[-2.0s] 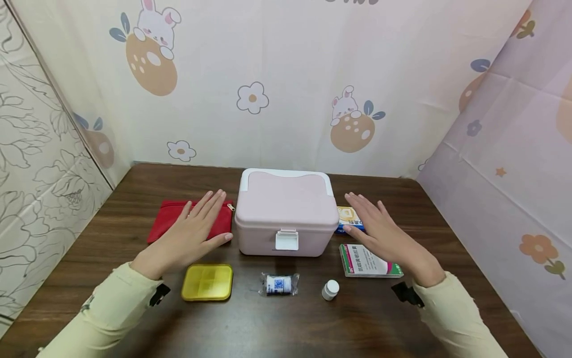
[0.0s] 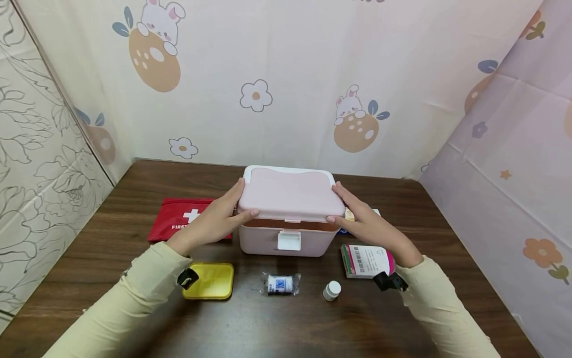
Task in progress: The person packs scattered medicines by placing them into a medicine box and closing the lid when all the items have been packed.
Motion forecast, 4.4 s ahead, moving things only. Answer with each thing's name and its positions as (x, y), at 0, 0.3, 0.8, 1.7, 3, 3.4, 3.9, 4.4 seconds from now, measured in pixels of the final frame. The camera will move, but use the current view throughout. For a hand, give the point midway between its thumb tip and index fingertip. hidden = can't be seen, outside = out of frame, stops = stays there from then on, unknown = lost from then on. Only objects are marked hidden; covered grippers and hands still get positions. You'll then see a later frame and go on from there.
pink medicine box with hinged lid: (290, 211) (289, 210) (290, 209) (290, 207) (290, 195) (291, 192) stops
left hand: (258, 196) (259, 189) (260, 178) (266, 168) (256, 148) stops
right hand: (340, 202) (343, 196) (343, 187) (344, 169) (348, 139) (353, 140) (351, 145) (348, 149)

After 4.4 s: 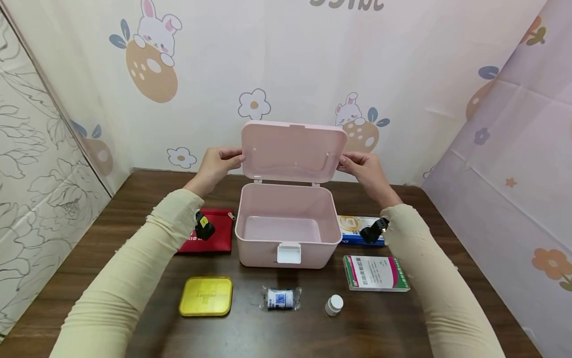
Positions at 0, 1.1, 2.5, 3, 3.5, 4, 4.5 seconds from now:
left hand: (253, 154) (254, 159) (254, 171) (254, 173) (255, 173) (252, 176) (221, 185)
right hand: (347, 156) (340, 160) (333, 173) (331, 175) (333, 177) (334, 178) (338, 181)

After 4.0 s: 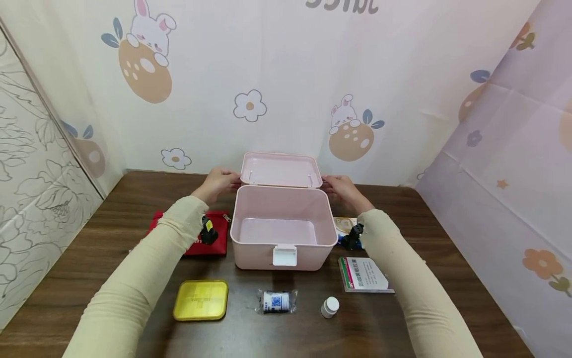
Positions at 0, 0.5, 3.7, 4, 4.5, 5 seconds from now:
red first aid pouch: (188, 233) (188, 233) hidden (192, 198) (217, 194) (255, 194)
left hand: (247, 177) (216, 187) unknown
right hand: (329, 179) (334, 183) (338, 199) stops

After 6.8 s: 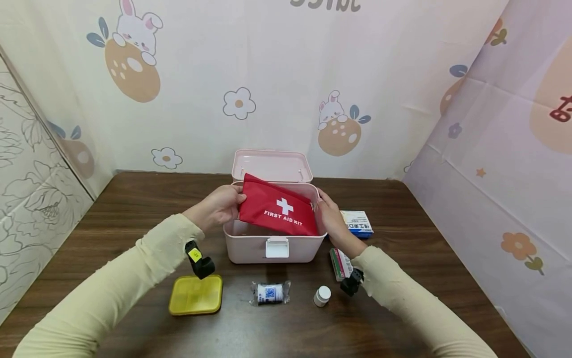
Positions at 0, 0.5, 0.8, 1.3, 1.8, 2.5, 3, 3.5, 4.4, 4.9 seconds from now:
red first aid pouch: (280, 208) (280, 212) (279, 216) (276, 219) (273, 222) (273, 225) stops
left hand: (258, 192) (263, 200) (266, 206) (262, 213) (262, 210) (263, 207) (243, 200) (201, 227) (211, 300) (212, 296)

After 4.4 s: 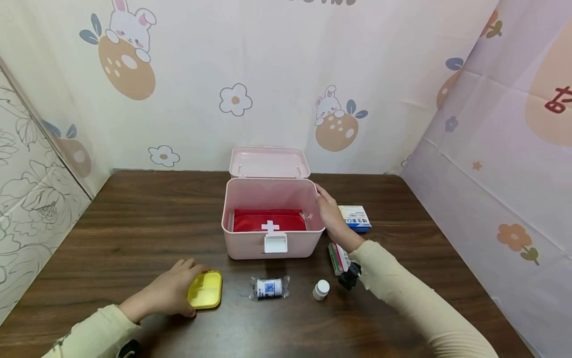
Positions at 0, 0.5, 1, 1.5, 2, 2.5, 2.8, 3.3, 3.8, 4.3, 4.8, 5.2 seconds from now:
yellow pill case: (198, 290) (198, 286) (208, 245) (247, 200) (279, 190) (291, 200) (292, 207) (294, 216) stops
left hand: (210, 297) (211, 292) (222, 252) (260, 202) (291, 191) (305, 206) (303, 215) (302, 219) (302, 221) (298, 201) (276, 283) (278, 292)

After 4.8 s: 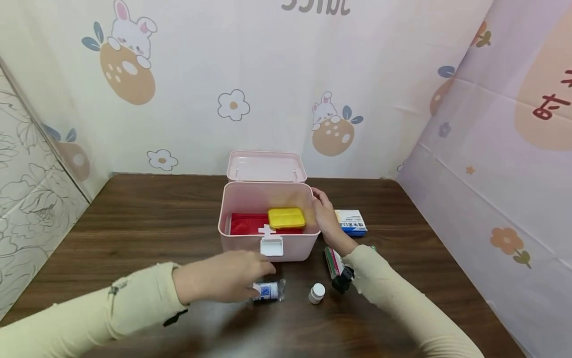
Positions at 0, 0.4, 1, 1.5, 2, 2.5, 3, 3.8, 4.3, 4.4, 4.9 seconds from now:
wrapped bandage roll: (266, 290) (269, 289) (271, 294) (280, 288) (283, 238) (289, 206) (294, 201) (298, 219) (296, 226) stops
left hand: (271, 284) (274, 294) (275, 299) (284, 291) (288, 242) (303, 209) (302, 204) (305, 220) (305, 226) stops

